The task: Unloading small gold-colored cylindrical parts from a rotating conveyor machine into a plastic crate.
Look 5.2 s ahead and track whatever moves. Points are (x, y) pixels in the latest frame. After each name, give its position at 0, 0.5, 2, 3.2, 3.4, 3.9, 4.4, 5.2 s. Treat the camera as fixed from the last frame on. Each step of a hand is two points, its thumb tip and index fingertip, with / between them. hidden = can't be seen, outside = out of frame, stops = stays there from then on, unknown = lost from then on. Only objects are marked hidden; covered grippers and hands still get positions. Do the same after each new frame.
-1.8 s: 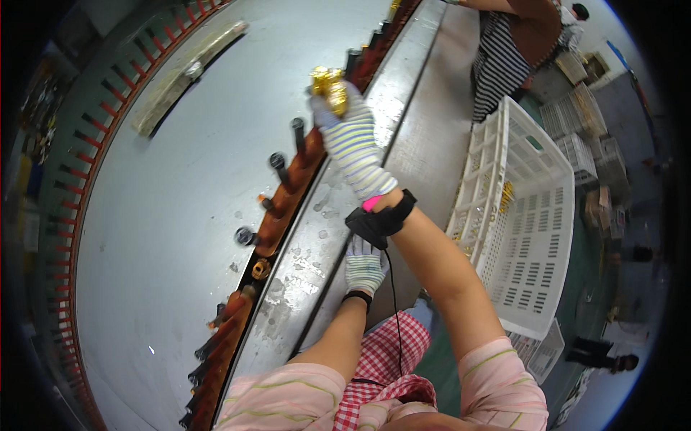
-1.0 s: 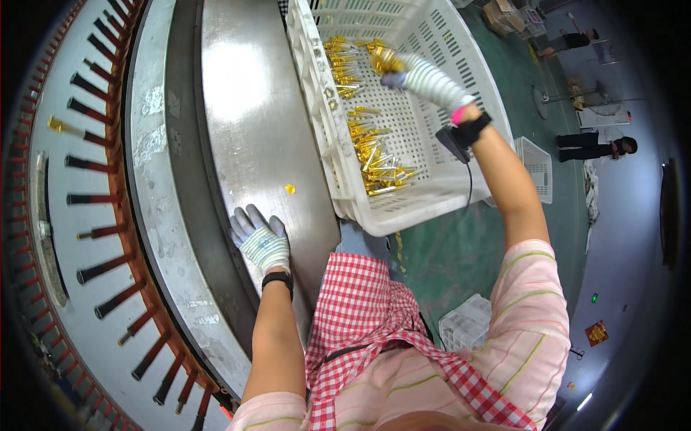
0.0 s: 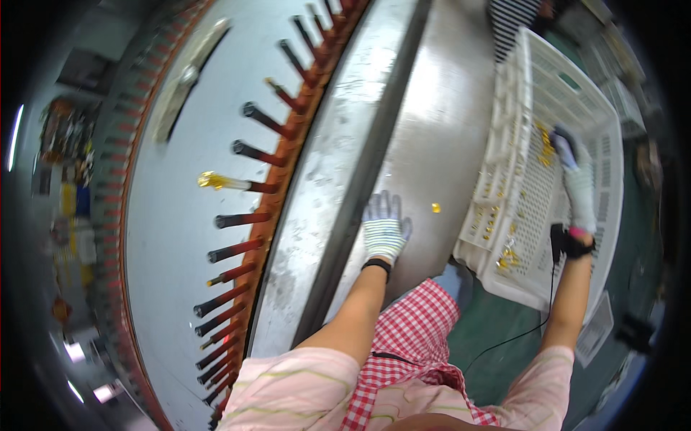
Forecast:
bunch of gold cylindrical parts: (219, 181) (229, 233) (304, 123) (185, 290) (341, 109) (378, 67) (328, 78) (379, 26)
left hand: (404, 221)/(393, 197) (416, 217)/(405, 189) (426, 205)/(419, 177) (432, 196)/(423, 168) (423, 209)/(418, 181) (437, 211)/(435, 183) (414, 214)/(413, 196) (414, 234)/(410, 212)
right hand: (553, 141)/(551, 128) (218, 278)/(195, 248) (293, 78)/(290, 57) (121, 322)/(110, 291) (178, 165)/(178, 118) (122, 187)/(138, 86) (227, 130)/(229, 106) (251, 79)/(268, 44)

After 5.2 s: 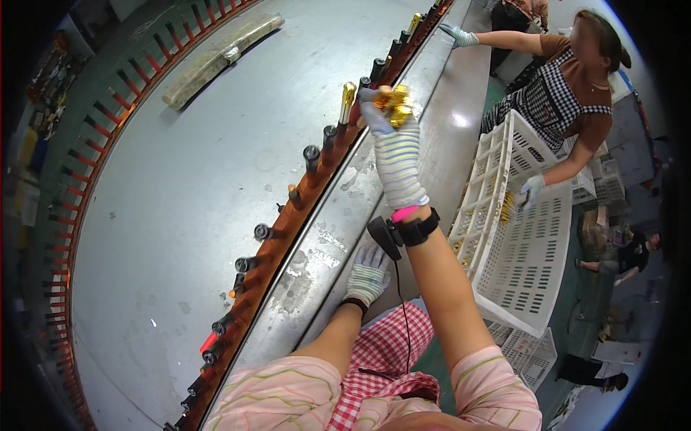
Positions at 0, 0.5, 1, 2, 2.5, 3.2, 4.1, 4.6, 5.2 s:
bunch of gold cylindrical parts: (394, 106) (291, 213) (413, 146) (563, 274) (494, 273) hidden hidden hidden hidden
bunch of gold cylindrical parts: hidden hidden hidden (384, 205) (384, 205) (384, 205) (257, 420) (332, 287) (435, 257)
left hand: (388, 273)/(385, 254) (380, 292)/(378, 272) (379, 313)/(378, 291) (403, 332)/(403, 316) (392, 324)/(393, 307) (387, 325)/(387, 306) (399, 322)/(402, 303) (401, 328)/(403, 308) unknown
right hand: (363, 105)/(377, 91) (260, 230)/(266, 206) (369, 142)/(377, 125) (537, 291)/(552, 259) (500, 283)/(498, 275) (509, 261)/(510, 252) (255, 406)/(238, 380) (329, 300)/(328, 277) (422, 282)/(423, 263)

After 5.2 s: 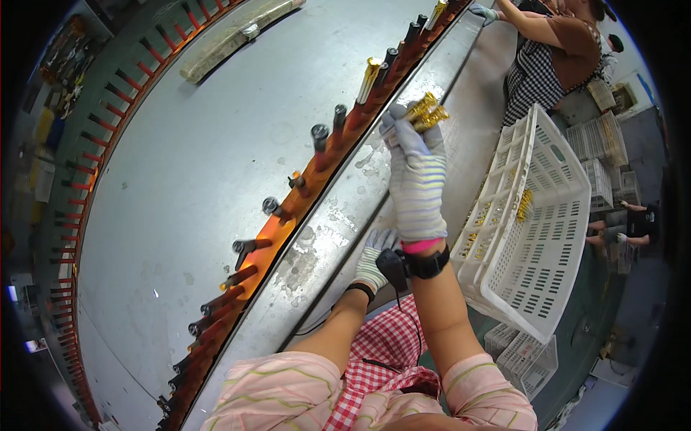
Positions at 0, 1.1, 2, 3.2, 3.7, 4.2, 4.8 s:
bunch of gold cylindrical parts: (424, 112) (432, 133) (428, 155) (570, 197) (495, 237) hidden hidden
right hand: (407, 121)/(407, 105) (401, 139)/(402, 125) (380, 188)/(386, 151) (550, 206)/(550, 190) (494, 250)/(491, 246) (490, 252)/(490, 236) (415, 235)/(413, 213)

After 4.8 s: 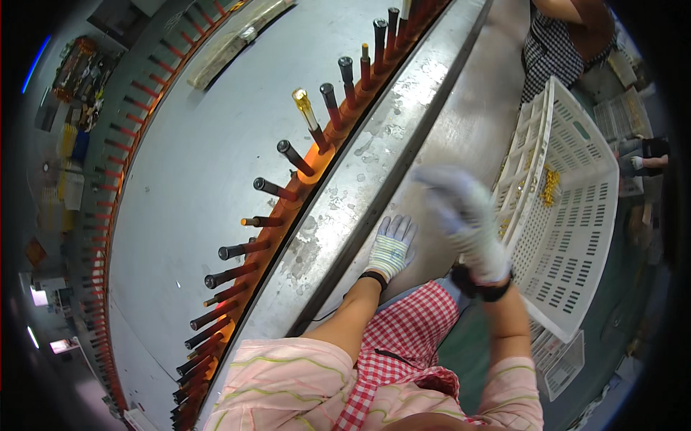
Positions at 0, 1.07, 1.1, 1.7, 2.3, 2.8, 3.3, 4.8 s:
bunch of gold cylindrical parts: (304, 107) (332, 119) (318, 125) (319, 176) (377, 161) (359, 188) (223, 371) (384, 149)
left hand: (411, 248)/(413, 224) (404, 252)/(408, 229) (404, 252)/(408, 230) (402, 251)/(405, 227) (425, 253)/(427, 229) (417, 244)/(408, 222) (409, 251)/(408, 228) (413, 246)/(411, 234)
right hand: (430, 202)/(426, 174) (328, 149)/(331, 122) (315, 154)/(321, 124) (301, 227)/(293, 180) (357, 186)/(353, 153) (333, 207)/(327, 177) (219, 368)/(187, 350) (337, 169)/(347, 141)

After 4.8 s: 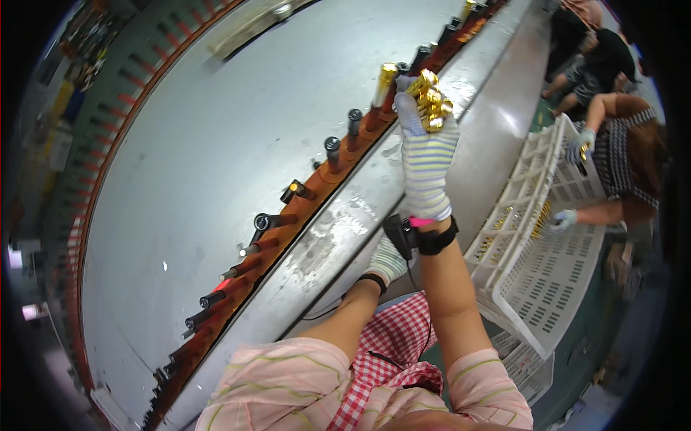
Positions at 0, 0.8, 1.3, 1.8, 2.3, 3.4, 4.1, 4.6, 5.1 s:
bunch of gold cylindrical parts: (430, 101) (514, 213) (440, 245) (430, 255) (532, 314) (503, 258) hidden hidden hidden
gold cylindrical part: hidden hidden hidden (278, 119) (511, 301) hidden hidden hidden hidden
bunch of gold cylindrical parts: hidden hidden hidden hidden hidden (277, 121) (339, 100) (381, 89) (219, 64)
left hand: (415, 247)/(415, 236) (406, 296)/(410, 285) (264, 238)/(255, 197) (306, 126)/(286, 108) (506, 317)/(516, 297) (324, 118)/(248, 80) unknown
right hand: (401, 95)/(409, 84) (480, 207)/(492, 177) (424, 251)/(427, 246) (419, 263)/(425, 254) (514, 312)/(515, 298) (513, 265)/(507, 258) (554, 241)/(550, 236) (558, 286)/(553, 286) (557, 284)/(551, 287)

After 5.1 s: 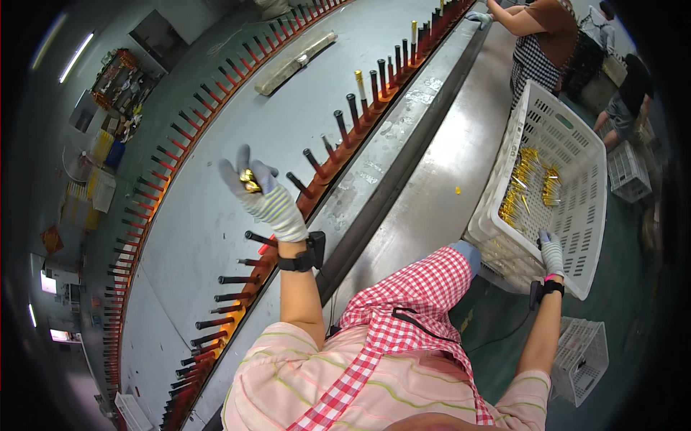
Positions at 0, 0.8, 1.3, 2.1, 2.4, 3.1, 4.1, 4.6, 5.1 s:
bunch of gold cylindrical parts: (249, 180) (308, 145) (356, 95) (325, 88) (364, 68) (439, 95) (555, 152) (523, 198) hidden
left hand: (263, 169)/(225, 160) (314, 135)/(285, 128) (366, 84)/(355, 77) (343, 76)/(328, 70) (374, 58)/(362, 54) (448, 85)/(445, 69) (466, 174)/(456, 155) (414, 158)/(400, 154) (373, 124)/(334, 94)
right hand: (541, 230)/(540, 234) (547, 235)/(547, 238) (547, 235)/(546, 240) (549, 235)/(549, 239) (549, 235)/(548, 240) (553, 224)/(559, 220) (554, 161)/(555, 154) (530, 209)/(525, 195) (556, 184)/(553, 190)

